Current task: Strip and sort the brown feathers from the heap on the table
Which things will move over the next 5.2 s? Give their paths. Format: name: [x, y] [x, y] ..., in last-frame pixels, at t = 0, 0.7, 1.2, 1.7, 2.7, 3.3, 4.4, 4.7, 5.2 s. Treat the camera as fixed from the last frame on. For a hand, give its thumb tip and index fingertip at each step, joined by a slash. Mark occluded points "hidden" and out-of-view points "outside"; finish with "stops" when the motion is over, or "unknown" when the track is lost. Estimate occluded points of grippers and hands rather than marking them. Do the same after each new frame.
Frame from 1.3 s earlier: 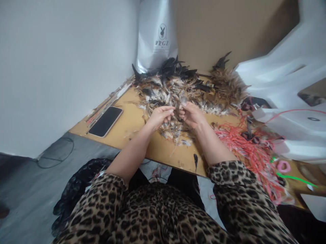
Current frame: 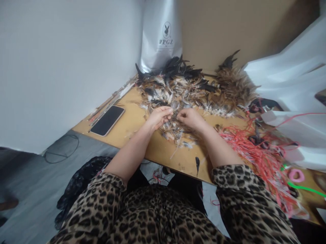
brown feather: [176, 117] [175, 104] [175, 105] hidden hidden hidden hidden hidden hidden
brown feather: hidden hidden hidden [190, 101] [178, 104] [173, 103] hidden hidden hidden
brown feather: hidden hidden hidden hidden hidden hidden [183, 110] [185, 104] [174, 104]
right hand: [178, 118]/[178, 119] [177, 106]/[178, 108] [176, 107]/[176, 109] [192, 100]/[192, 102] [180, 104]/[183, 105] [173, 106]/[175, 107] [185, 108]/[185, 110] [186, 104]/[187, 105] [174, 106]/[177, 107]

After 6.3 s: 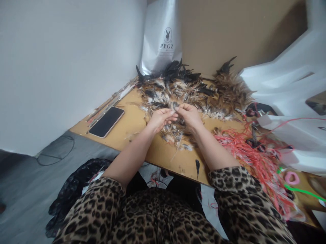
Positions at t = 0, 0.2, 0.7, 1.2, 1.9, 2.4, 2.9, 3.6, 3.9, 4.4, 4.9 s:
small bunch of brown feathers: [172, 105] [172, 105] [166, 102] [167, 102] [170, 105] [170, 105] [171, 105] [171, 105] [172, 105] [172, 106] [174, 107]
brown feather: hidden hidden [178, 116] [179, 112] [173, 107] [172, 107] hidden hidden hidden hidden hidden
left hand: [175, 112]/[175, 112] [175, 112]/[175, 113] [167, 106]/[166, 107] [168, 107]/[167, 108] [172, 111]/[172, 111] [173, 110]/[171, 112] [172, 110]/[170, 111] [175, 112]/[173, 113] [174, 112]/[174, 112] [176, 113]/[175, 114] [175, 114]/[176, 114]
right hand: [176, 108]/[178, 111] [175, 108]/[177, 111] [179, 117]/[179, 118] [179, 112]/[183, 113] [174, 109]/[178, 111] [172, 112]/[177, 112] [176, 111]/[178, 109] [175, 111]/[178, 111] [177, 109]/[179, 111] [175, 109]/[177, 111] [185, 100]/[179, 107]

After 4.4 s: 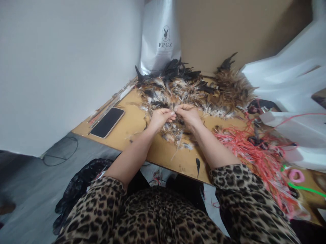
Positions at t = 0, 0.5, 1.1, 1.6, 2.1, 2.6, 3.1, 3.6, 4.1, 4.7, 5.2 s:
long dark feather: hidden hidden hidden hidden hidden hidden hidden [175, 118] [183, 94] [175, 101] [174, 105]
left hand: [175, 112]/[174, 114] [174, 113]/[175, 113] [176, 116]/[177, 116] [170, 108]/[170, 109] [172, 109]/[171, 111] [174, 112]/[174, 113] [168, 106]/[167, 109] [166, 106]/[166, 108] [172, 110]/[171, 111] [170, 111]/[171, 110] [174, 112]/[174, 114]
right hand: [174, 108]/[176, 110] [184, 99]/[178, 106] [183, 99]/[181, 109] [185, 97]/[181, 102] [175, 105]/[181, 111] [173, 107]/[177, 112] [176, 110]/[178, 112] [177, 119]/[177, 120] [177, 106]/[182, 108] [175, 109]/[175, 109] [174, 108]/[177, 110]

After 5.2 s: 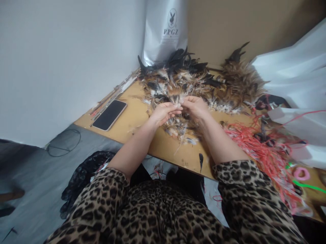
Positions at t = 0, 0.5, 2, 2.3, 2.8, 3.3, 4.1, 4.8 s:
brown feather: hidden hidden hidden [179, 112] [183, 100] [179, 100] stops
right hand: [180, 100]/[182, 104] [178, 102]/[180, 105] [181, 108]/[183, 109] [181, 114]/[181, 114] [183, 102]/[187, 103] [179, 103]/[181, 104] stops

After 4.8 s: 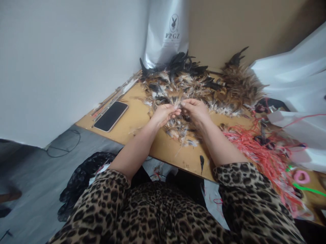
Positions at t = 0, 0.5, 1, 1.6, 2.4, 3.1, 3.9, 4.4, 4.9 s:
brown feather: hidden hidden hidden hidden hidden [181, 112] [182, 108] [185, 103] [180, 103]
left hand: [178, 107]/[178, 109] [179, 106]/[178, 108] [178, 105]/[177, 107] [180, 107]/[179, 109] [175, 102]/[175, 104] [172, 101]/[173, 102] [177, 106]/[177, 106] [174, 102]/[174, 103] [177, 106]/[178, 106]
right hand: [181, 103]/[183, 105] [177, 108]/[180, 110] [179, 106]/[181, 106] [180, 105]/[182, 105] [184, 104]/[185, 104] [183, 113]/[183, 115] [184, 104]/[186, 105] [188, 101]/[189, 102] [183, 102]/[183, 104]

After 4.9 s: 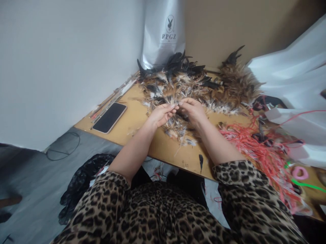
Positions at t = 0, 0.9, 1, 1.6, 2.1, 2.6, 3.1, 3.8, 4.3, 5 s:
light brown feather: hidden hidden hidden hidden hidden [178, 109] [182, 102] [184, 90] [181, 98] [179, 98]
left hand: [175, 106]/[176, 106] [177, 107]/[177, 109] [176, 107]/[176, 109] [176, 109]/[176, 110] [179, 108]/[178, 111] [169, 100]/[170, 102] [172, 103]/[173, 104] [176, 108]/[177, 108] [175, 107]/[177, 106] [179, 109]/[178, 111]
right hand: [180, 102]/[180, 104] [178, 103]/[181, 106] [177, 103]/[180, 106] [179, 107]/[180, 106] [179, 104]/[181, 106] [181, 109]/[180, 108] [184, 100]/[187, 102] [187, 94]/[186, 99] [180, 102]/[182, 106] [177, 105]/[180, 108]

